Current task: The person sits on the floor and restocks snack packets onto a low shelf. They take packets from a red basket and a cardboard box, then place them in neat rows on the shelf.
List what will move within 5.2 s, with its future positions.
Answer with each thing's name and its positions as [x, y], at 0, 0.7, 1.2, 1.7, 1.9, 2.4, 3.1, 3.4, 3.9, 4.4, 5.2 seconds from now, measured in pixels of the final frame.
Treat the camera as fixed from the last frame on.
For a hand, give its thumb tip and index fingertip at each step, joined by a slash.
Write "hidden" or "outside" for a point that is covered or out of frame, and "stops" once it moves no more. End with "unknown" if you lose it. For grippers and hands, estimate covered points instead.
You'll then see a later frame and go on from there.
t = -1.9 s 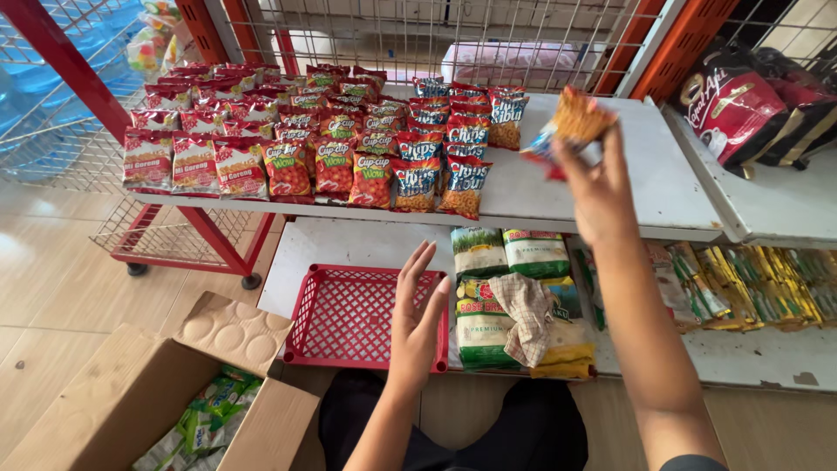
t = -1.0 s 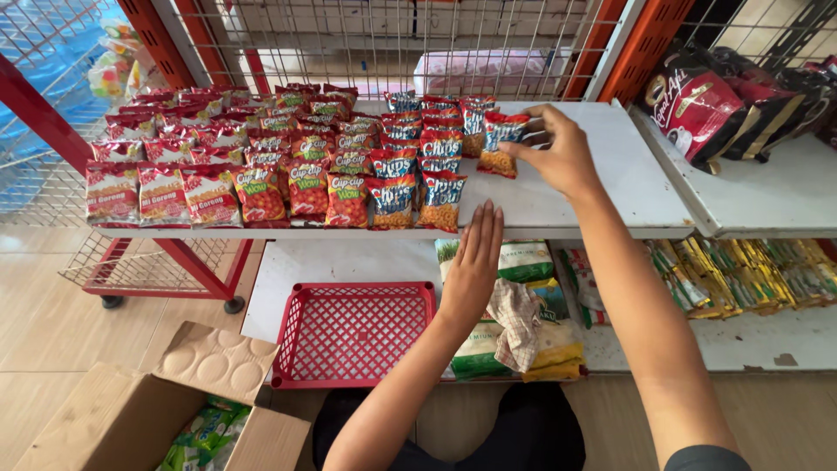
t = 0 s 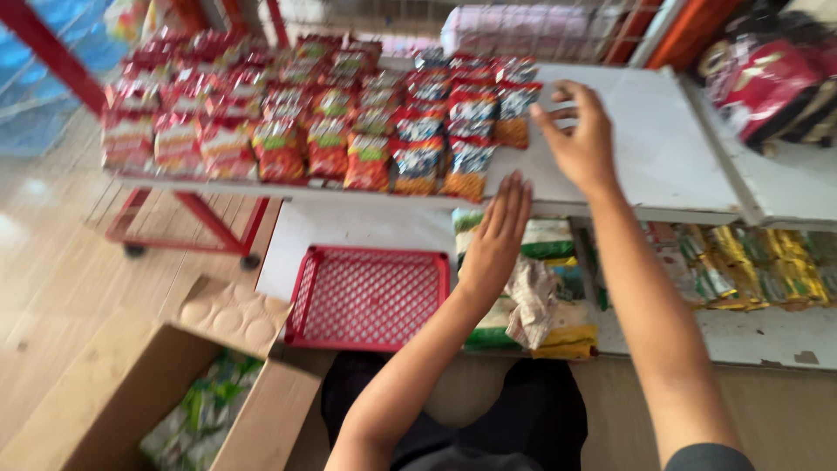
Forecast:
open cardboard box: [177, 392] [177, 392] [191, 416] [189, 426] [188, 424] [183, 420] [202, 411] stops
bunch of green snack packets: [220, 389] [220, 389] [220, 389] [220, 389] [220, 389] [246, 397] [158, 406] [304, 324] [400, 260] stops
left hand: [511, 226]/[523, 183] [295, 367]/[270, 345] [252, 452]/[248, 448] [251, 408]/[198, 394] [260, 407]/[211, 392] [238, 401]/[243, 375] [122, 451]/[92, 424] [256, 342]/[236, 321] [364, 310]/[342, 286] [185, 415]/[169, 413] [281, 355]/[275, 355]
right hand: [533, 109]/[554, 83] [315, 326]/[303, 318] [261, 380]/[244, 350] [260, 387]/[237, 354] [252, 387]/[226, 358] [233, 383]/[215, 370] [251, 342]/[243, 311] [362, 278]/[366, 255] [409, 273]/[414, 255] [233, 361]/[215, 326] [252, 360]/[228, 317]

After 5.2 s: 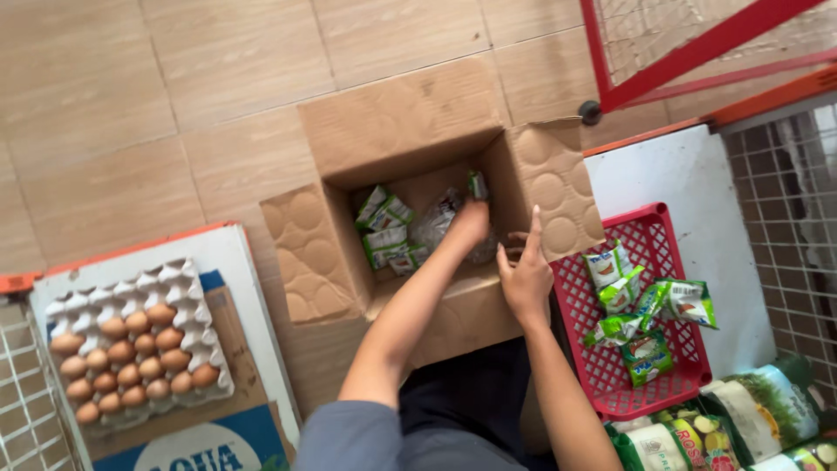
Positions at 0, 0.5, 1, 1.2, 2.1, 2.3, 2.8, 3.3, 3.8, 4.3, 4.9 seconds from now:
bunch of green and white snack packets: [388, 233] [388, 233] [387, 223] [389, 211] [397, 214] [427, 196] [692, 340] [712, 446] stops
green TicTac packet: [477, 187] [474, 240] [479, 239] [478, 237] [485, 225] [501, 223] [748, 421] outside outside outside outside
left hand: [486, 223]/[483, 214] [428, 196]/[436, 188] [394, 234]/[397, 227] [396, 220]/[396, 217] [397, 217]/[401, 214] [417, 212]/[422, 204] [627, 346]/[635, 329] [643, 445]/[661, 408] outside outside outside
right hand: [499, 249]/[543, 206] [489, 252]/[488, 231] [489, 256]/[490, 238] [490, 255]/[488, 237] [495, 243]/[496, 226] [519, 237]/[525, 226] [763, 452]/[762, 446] outside outside outside outside

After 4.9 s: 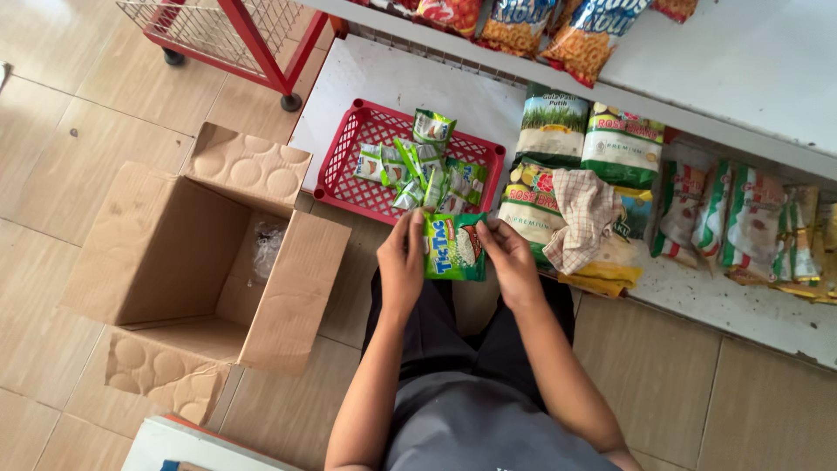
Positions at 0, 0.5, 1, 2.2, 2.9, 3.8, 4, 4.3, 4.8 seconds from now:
green TicTac packet: [454, 246] [445, 233] [386, 219] [469, 232] [475, 229] [447, 218] [454, 218] [472, 219] [484, 194]
green TicTac packet: hidden hidden hidden [547, 234] [527, 238] [494, 219] [507, 217] [518, 212] [521, 197]
left hand: [420, 219]/[428, 216] [379, 221]/[395, 212] [348, 228]/[362, 217] [458, 206]/[471, 202] [484, 231]/[484, 209] [455, 216]/[444, 212] [465, 214]/[457, 207] [489, 223]/[488, 204] [476, 202]/[481, 218]
right hand: [482, 231]/[479, 229] [481, 234]/[478, 232] [455, 235]/[449, 231] [598, 235]/[608, 212] [566, 221]/[574, 198] [552, 218]/[530, 207] [567, 219]/[547, 210] [580, 210]/[557, 206] [584, 199]/[566, 199]

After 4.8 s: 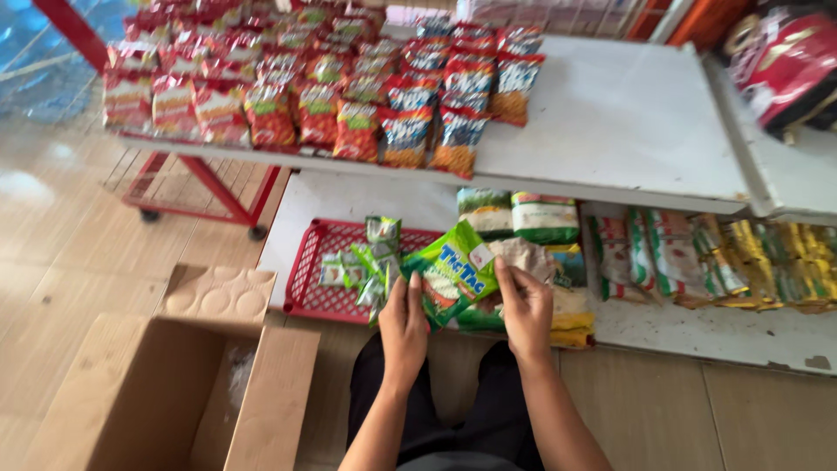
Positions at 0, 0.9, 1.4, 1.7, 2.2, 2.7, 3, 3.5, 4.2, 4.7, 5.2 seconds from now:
green TicTac packet: [421, 275] [479, 277] [502, 274] [497, 265] [504, 256] [502, 270] [500, 272] [493, 260] [503, 263] [490, 264] [484, 228]
green TicTac packet: [452, 272] [515, 259] [607, 123] [593, 125] [566, 77] [554, 50] [552, 60] stops
left hand: [416, 282]/[424, 295] [481, 275]/[483, 272] [482, 264]/[482, 265] [478, 255]/[480, 255] [483, 247]/[487, 253] [487, 254]/[488, 257] [481, 255]/[482, 259] [468, 252]/[475, 241] [504, 299]/[480, 251] [488, 302]/[470, 258] [473, 275]/[447, 233]
right hand: [499, 264]/[489, 267] [515, 288]/[532, 263] [624, 127]/[674, 92] [620, 140]/[632, 110] [560, 119]/[563, 88] [545, 96]/[544, 65] [557, 90]/[555, 47] [525, 233]/[517, 222] [538, 231]/[526, 232] [529, 238]/[518, 235] [523, 269]/[516, 243]

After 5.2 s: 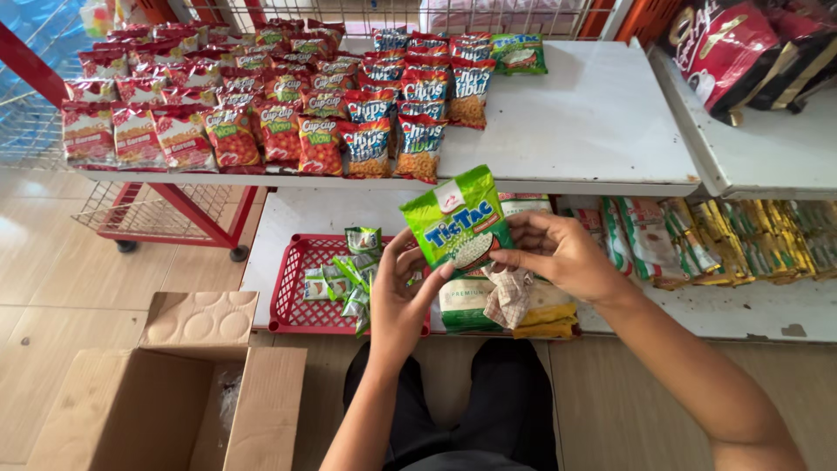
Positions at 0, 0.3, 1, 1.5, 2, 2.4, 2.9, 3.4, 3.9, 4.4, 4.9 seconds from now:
green TicTac packet: [458, 222] [477, 207] [550, 30] [528, 51] [525, 54] [531, 48] [529, 43] [516, 68] stops
green TicTac packet: hidden hidden hidden hidden hidden hidden hidden hidden hidden [373, 273] [403, 263]
left hand: [449, 271]/[421, 231] [464, 253]/[438, 214] [543, 150]/[540, 102] [536, 159]/[528, 116] [534, 159]/[525, 118] [532, 159]/[525, 119] [533, 159]/[527, 120] [523, 173]/[529, 134] [372, 333]/[361, 305] [350, 336]/[333, 315] [366, 323]/[353, 304]
right hand: [499, 260]/[492, 235] [507, 249]/[505, 211] [560, 59]/[580, 35] [544, 76]/[562, 55] [542, 81]/[570, 60] [550, 67]/[573, 51] [545, 58]/[567, 53] [558, 58]/[582, 45] [398, 295]/[399, 266] [362, 291]/[373, 259] [411, 285]/[416, 271]

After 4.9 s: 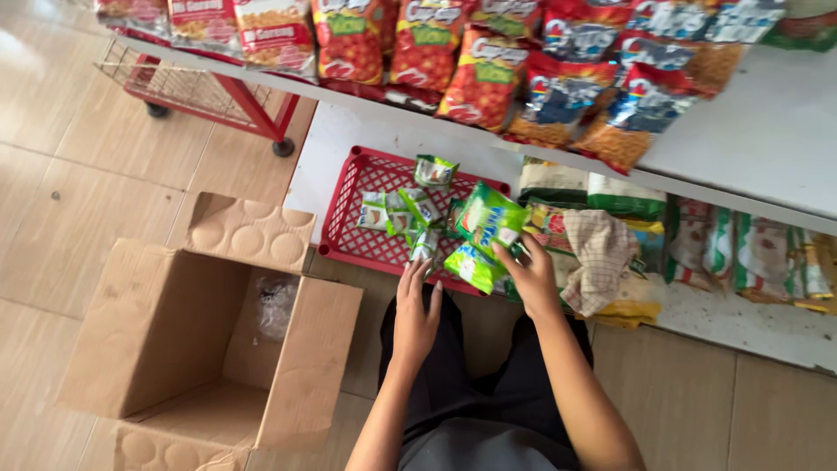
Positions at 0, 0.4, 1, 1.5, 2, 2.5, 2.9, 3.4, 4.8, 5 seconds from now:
green TicTac packet: [489, 218] [561, 226] [580, 251] [573, 287] [564, 306] [569, 310] [573, 308] [586, 294] [576, 293] [575, 296]
green TicTac packet: [475, 266] [531, 285] [530, 309] [511, 295] [520, 302] [520, 300] [525, 293] [528, 287] [527, 307] [524, 313]
left hand: [438, 283]/[426, 258] [478, 283]/[476, 255] [521, 305]/[492, 259] [514, 303]/[493, 263] [521, 307]/[515, 281] [514, 291]/[522, 279] [542, 285]/[541, 271] [544, 275]/[544, 262] [548, 295]/[545, 293] [543, 297]/[547, 293]
right hand: [496, 248]/[501, 231] [572, 268]/[573, 239] [609, 286]/[598, 264] [621, 298]/[612, 270] [586, 302]/[585, 281] [585, 301]/[592, 283] [606, 297]/[596, 289] [649, 287]/[625, 277] [624, 289]/[615, 285] [622, 286]/[609, 279]

